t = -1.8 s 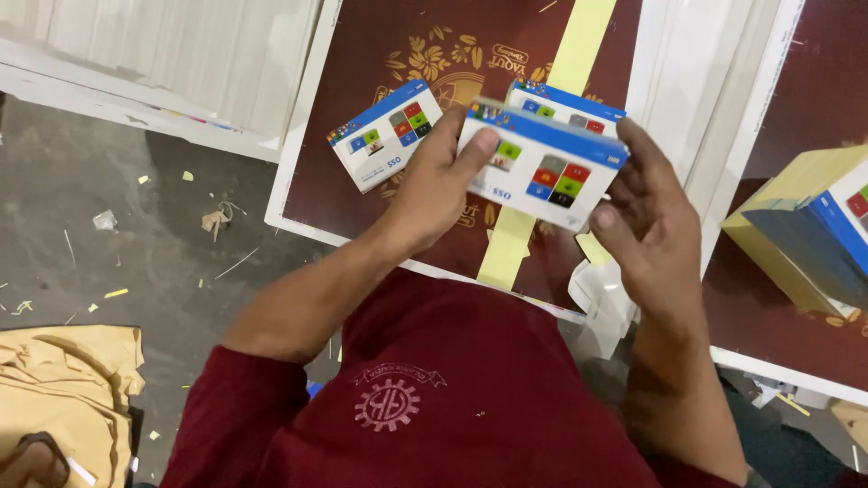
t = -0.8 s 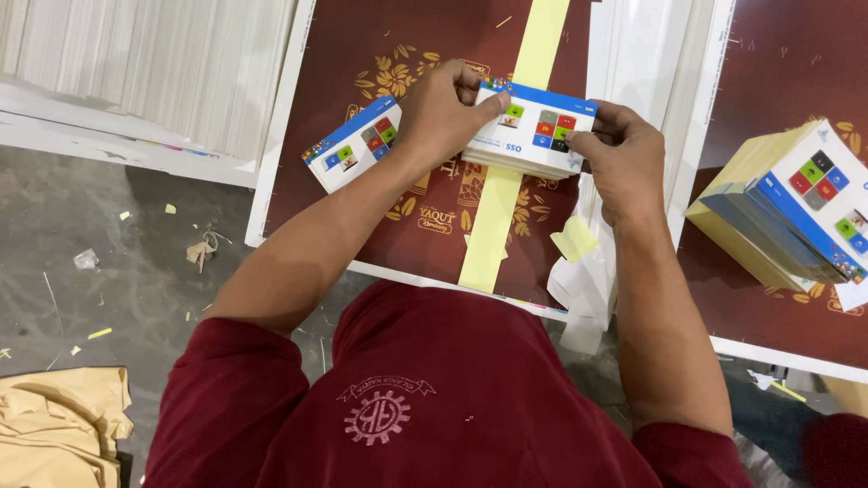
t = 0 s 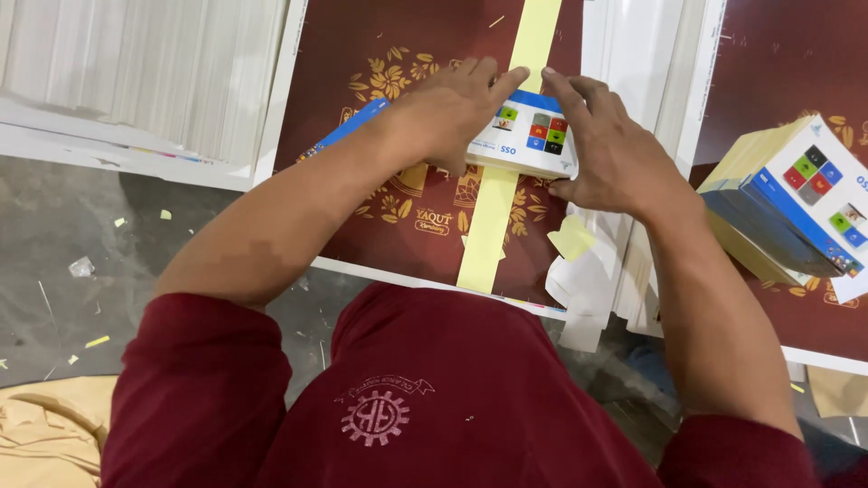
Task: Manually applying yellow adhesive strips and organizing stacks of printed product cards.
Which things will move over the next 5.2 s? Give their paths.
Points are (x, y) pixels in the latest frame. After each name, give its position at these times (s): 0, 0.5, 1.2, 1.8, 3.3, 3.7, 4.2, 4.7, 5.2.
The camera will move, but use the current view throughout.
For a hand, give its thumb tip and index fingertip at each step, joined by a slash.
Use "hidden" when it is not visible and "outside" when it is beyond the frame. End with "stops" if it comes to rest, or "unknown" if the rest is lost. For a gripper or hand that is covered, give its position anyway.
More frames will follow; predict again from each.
bundle of printed OSS cards: (346, 129) (346, 129) (346, 129) (333, 163) (340, 211) (403, 209) (465, 198) (483, 215) (498, 219)
left hand: (449, 172)/(522, 64) (454, 168)/(517, 70) (460, 175)/(492, 26) (346, 222)/(296, 139) (322, 232)/(299, 210) (363, 265)/(358, 207) (432, 237)/(447, 181) (419, 214)/(445, 191) (410, 204)/(444, 183)
right hand: (559, 194)/(550, 67) (558, 195)/(545, 74) (558, 219)/(565, 68) (373, 202)/(366, 137) (384, 222)/(381, 190) (440, 185)/(431, 149) (530, 153)/(487, 131) (489, 180)/(486, 144) (473, 229)/(473, 178)

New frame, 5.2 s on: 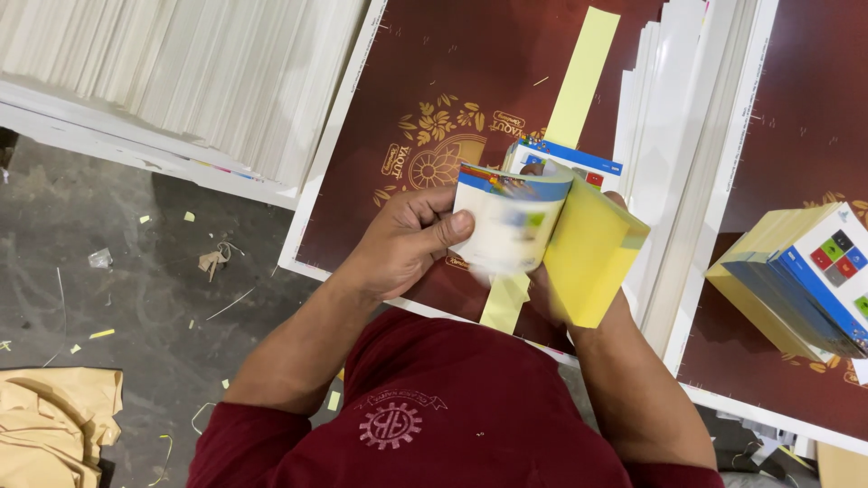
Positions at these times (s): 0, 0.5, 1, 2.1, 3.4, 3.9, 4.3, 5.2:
bundle of printed OSS cards: (542, 237) (548, 241) (549, 242) (549, 245) (466, 199) (488, 222) (479, 245) (468, 246)
left hand: (465, 214)/(495, 202) (463, 213)/(494, 204) (458, 212)/(490, 207) (450, 214)/(486, 207) (409, 177)/(433, 175) (423, 214)/(454, 198) (422, 231)/(450, 226) (417, 215)/(450, 215)
right hand: (511, 248)/(517, 202) (512, 245)/(522, 192) (507, 242)/(520, 188) (500, 228)/(522, 184) (535, 213)/(527, 174) (546, 223)/(524, 198) (551, 239)/(525, 208) (536, 238)/(510, 217)

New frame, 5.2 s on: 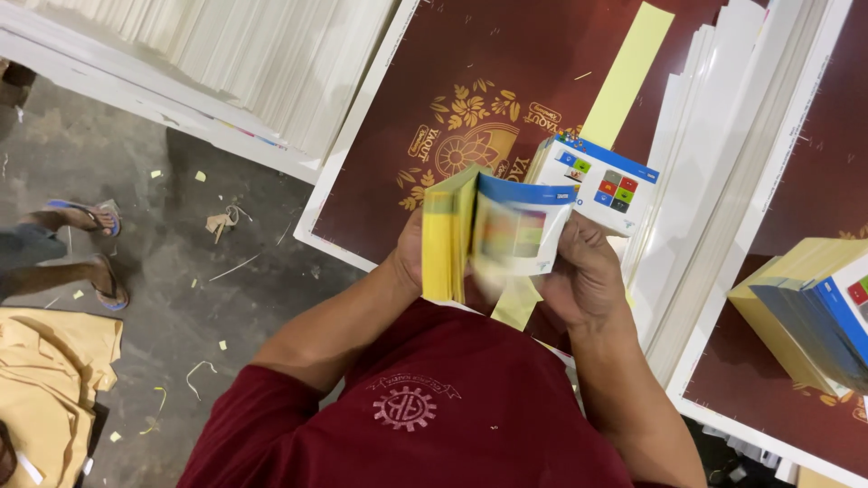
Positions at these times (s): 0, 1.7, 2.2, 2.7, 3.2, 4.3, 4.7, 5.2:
bundle of printed OSS cards: (495, 233) (541, 217) (594, 165) (658, 210) (610, 191) (594, 199) (596, 198) (616, 153)
left hand: (446, 195)/(480, 199) (479, 233)/(478, 190) (566, 183)/(551, 149) (602, 193)/(592, 167) (572, 166)/(558, 140) (548, 150)/(545, 134) (559, 167)/(562, 164) (544, 85)/(553, 90)

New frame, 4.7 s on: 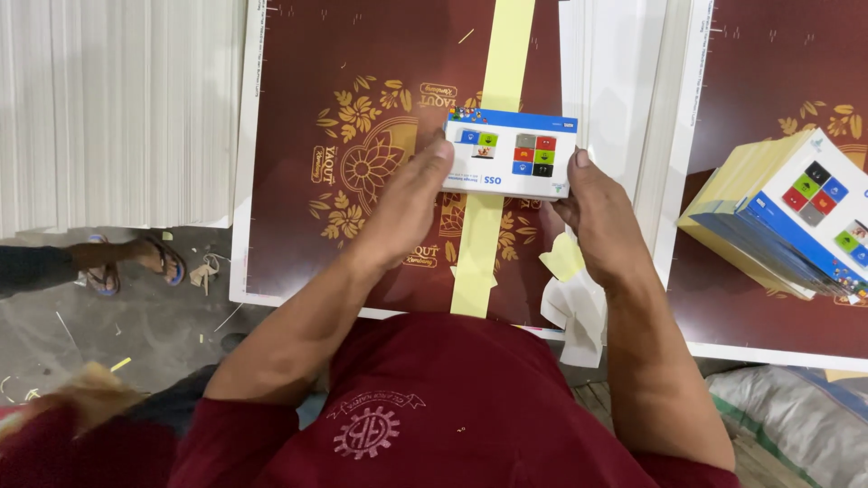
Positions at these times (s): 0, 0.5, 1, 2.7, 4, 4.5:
bundle of printed OSS cards: (509, 155) (511, 102) stops
left hand: (442, 145)/(456, 136) (396, 66)/(419, 63) outside outside outside outside
right hand: (585, 153)/(546, 158) (631, 86)/(630, 66) outside outside outside outside

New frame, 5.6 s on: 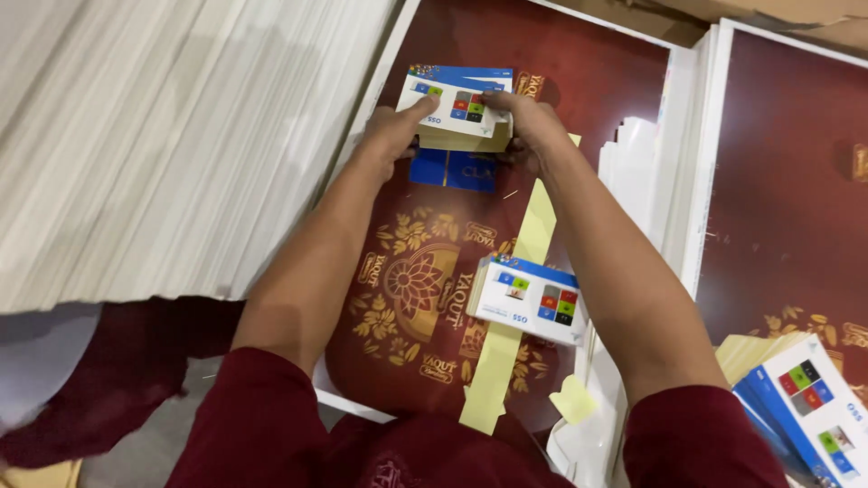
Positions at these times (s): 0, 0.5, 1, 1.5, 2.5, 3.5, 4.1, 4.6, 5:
tall stack of printed OSS cards: (458, 108) (457, 129) (462, 126) (464, 135) (452, 162) stops
bundle of printed OSS cards: hidden hidden hidden hidden (460, 123) (462, 120) (455, 77) (471, 92) (477, 103)
left hand: (437, 101)/(429, 121) (437, 112)/(430, 133) (422, 101)/(395, 94) (452, 162)/(484, 96) (454, 154)/(471, 97) (459, 149)/(470, 93) (468, 80)/(472, 49) (483, 97)/(487, 62) (486, 119)/(489, 72)
right hand: (489, 93)/(490, 115) (500, 101)/(501, 123) (499, 161)/(494, 102) (500, 163)/(494, 111) (517, 146)/(517, 124) (510, 155)/(513, 133) (526, 141)/(529, 125) (516, 92)/(510, 90) (502, 98)/(503, 93)

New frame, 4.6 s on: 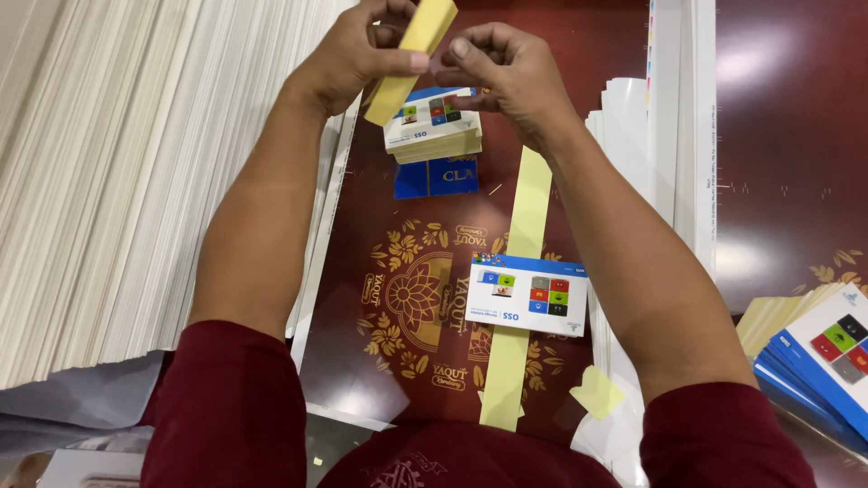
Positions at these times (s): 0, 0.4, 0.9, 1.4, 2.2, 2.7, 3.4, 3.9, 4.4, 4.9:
bundle of printed OSS cards: (411, 60) (420, 71) (421, 67) (417, 67) (390, 53) (399, 51) (466, 256) (431, 372) (437, 384) (471, 401)
left hand: (422, 64)/(422, 17) (433, 87)/(428, 28) (429, 86)/(429, 32) (427, 83)/(424, 32) (412, 56)/(380, 14) (416, 98)/(377, 26) (440, 277)/(444, 228) (409, 386)/(381, 335) (407, 396)/(385, 360) (414, 411)/(438, 387)
right hand: (457, 48)/(455, 45) (443, 61)/(448, 50) (443, 61)/(448, 51) (448, 61)/(452, 44) (456, 106)/(483, 77) (477, 96)/(483, 83) (483, 268)/(492, 228) (465, 389)/(473, 360) (469, 398)/(479, 357) (514, 400)/(497, 358)

